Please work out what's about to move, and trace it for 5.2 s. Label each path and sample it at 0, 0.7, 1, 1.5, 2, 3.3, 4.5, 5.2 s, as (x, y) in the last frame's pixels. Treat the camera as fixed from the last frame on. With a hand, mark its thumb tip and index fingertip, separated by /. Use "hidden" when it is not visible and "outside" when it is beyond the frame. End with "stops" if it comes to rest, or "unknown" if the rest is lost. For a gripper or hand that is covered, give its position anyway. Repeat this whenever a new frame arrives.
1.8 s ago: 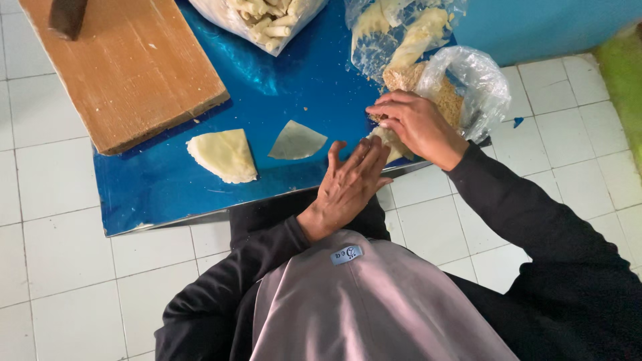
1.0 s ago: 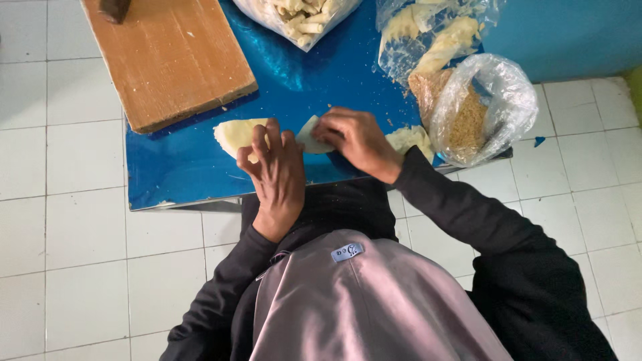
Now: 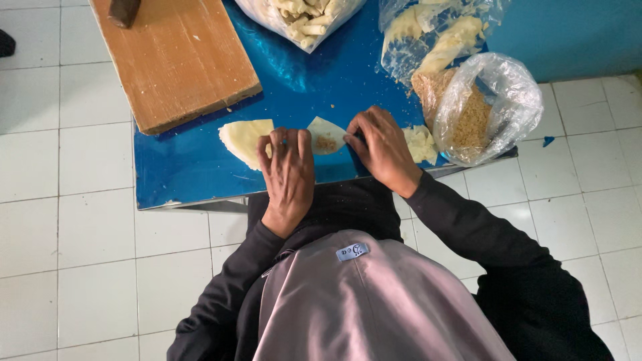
thin triangular pastry wrapper: (326, 137) (326, 136) (325, 136) (326, 136) (327, 131) (325, 128) (318, 120) hidden
left hand: (303, 153)/(305, 139) (323, 145)/(319, 129) (327, 162)/(326, 140) (329, 161)/(326, 141) (319, 139)/(321, 138) (320, 146)/(322, 139) (305, 149)/(305, 123) (254, 135)/(232, 126)
right hand: (348, 137)/(354, 131) (348, 143)/(338, 137) (343, 139)/(339, 135) (345, 143)/(342, 137) (337, 130)/(337, 128) (333, 143)/(332, 135) (339, 126)/(322, 110) outside

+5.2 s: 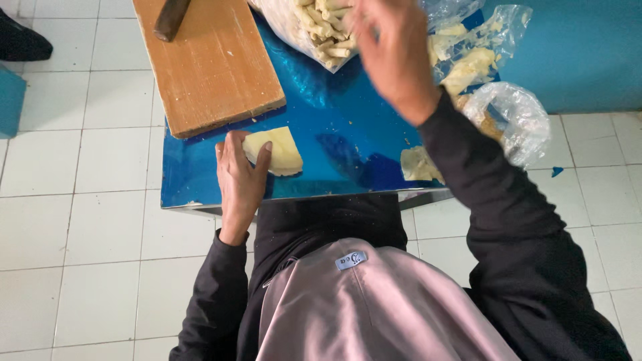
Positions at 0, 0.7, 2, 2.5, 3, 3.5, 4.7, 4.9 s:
thin triangular pastry wrapper: hidden (287, 128) (348, 146) (345, 147) (347, 147) (342, 146) (346, 145) (348, 147)
stack of pale yellow pastry wrappers: (275, 150) (277, 154) (251, 148) stops
left hand: (269, 147)/(249, 138) (275, 151)/(257, 140) (340, 177)/(340, 149) (343, 180)/(339, 156) (343, 179)/(340, 156) (323, 155)/(317, 148) (339, 157)/(335, 136) (341, 166)/(336, 139)
right hand: (345, 10)/(351, 8) (302, 127)/(298, 129) (443, 70)/(421, 71) (375, 140)/(348, 130) (393, 118)/(361, 111) (477, 155)/(476, 150) (364, 160)/(345, 148) (381, 169)/(356, 152)

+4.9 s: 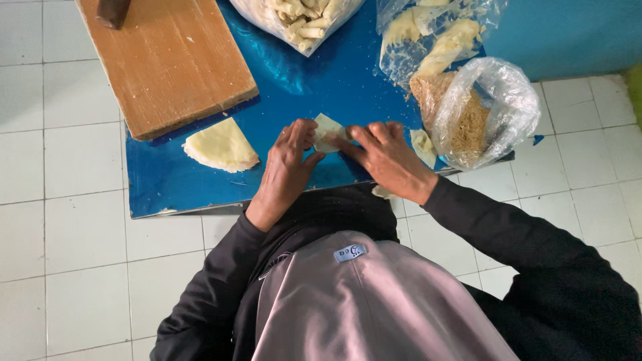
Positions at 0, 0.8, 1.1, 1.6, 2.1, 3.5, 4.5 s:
right hand: (364, 154)/(337, 138) (455, 135)/(458, 135) (460, 121)/(460, 125) (338, 144)/(327, 137) (372, 150)/(352, 144) (344, 149)/(340, 129) (331, 141)/(332, 136)

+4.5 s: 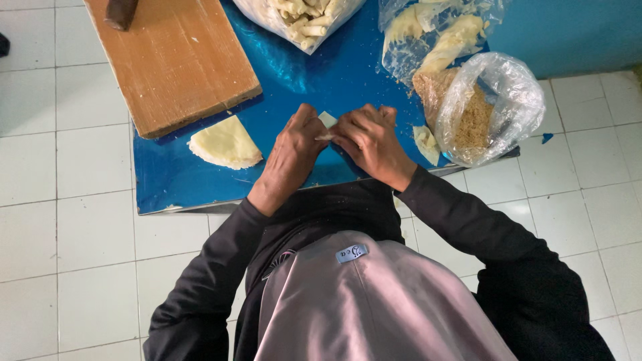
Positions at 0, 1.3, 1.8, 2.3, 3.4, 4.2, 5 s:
thin triangular pastry wrapper: hidden hidden hidden hidden hidden (225, 129) (286, 99)
left hand: (326, 143)/(324, 136) (325, 132)/(321, 122) (322, 130)/(322, 116) (319, 120)/(319, 108) (204, 146)/(203, 127) (229, 142)/(210, 132) (225, 138)/(205, 129)
right hand: (333, 140)/(334, 134) (331, 131)/(332, 121) (331, 126)/(334, 116) (335, 118)/(332, 109) outside (239, 134)/(241, 132) (303, 85)/(297, 85)

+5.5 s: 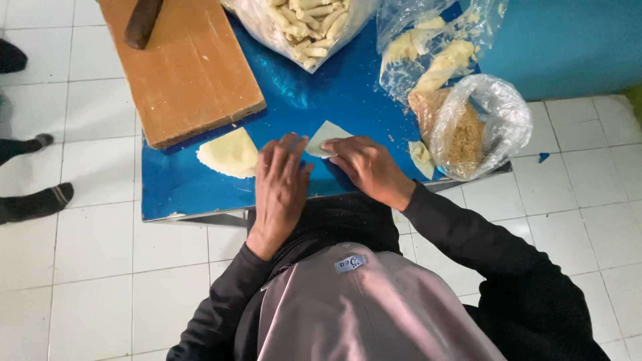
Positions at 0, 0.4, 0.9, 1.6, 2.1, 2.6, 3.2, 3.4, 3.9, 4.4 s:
left hand: (308, 167)/(304, 138) (342, 184)/(337, 154) (341, 183)/(334, 156) (342, 183)/(335, 157) (342, 184)/(335, 158) (339, 181)/(332, 159) (318, 159)/(308, 150) (317, 155)/(314, 147) (323, 151)/(322, 138) (332, 162)/(329, 145)
right hand: (334, 160)/(329, 151) (423, 54)/(407, 63) (421, 58)/(398, 71) (371, 136)/(337, 123) (374, 133)/(347, 119) (480, 131)/(467, 132) (458, 148)/(460, 144) (474, 135)/(476, 134) (335, 150)/(332, 146) (373, 168)/(353, 157)

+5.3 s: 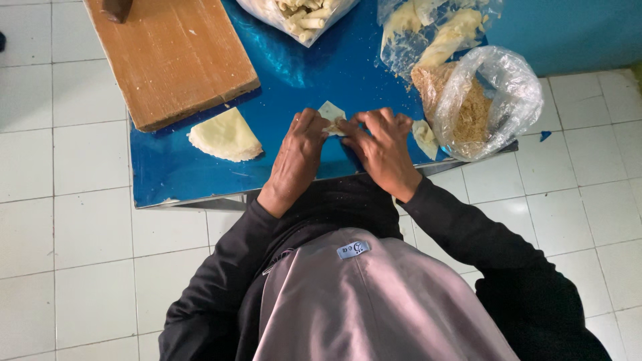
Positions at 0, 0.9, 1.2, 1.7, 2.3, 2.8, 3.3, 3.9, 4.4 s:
thin triangular pastry wrapper: (332, 119) (331, 117) (332, 118) (329, 117) (329, 117) (329, 113) (327, 109) (322, 101) (313, 103)
left hand: (325, 136)/(329, 127) (323, 127)/(325, 124) (319, 116)/(324, 114) (328, 122)/(325, 120) (324, 119)/(324, 117) (324, 122)/(322, 113) (321, 116)/(321, 104) (312, 111)/(314, 88) (198, 133)/(175, 118)
right hand: (346, 140)/(339, 121) (343, 126)/(339, 122) (340, 120)/(338, 116) (333, 130)/(337, 124) (334, 126)/(334, 119) (333, 122)/(335, 114) (338, 112)/(337, 105) (340, 106)/(328, 96) (327, 110)/(318, 100)

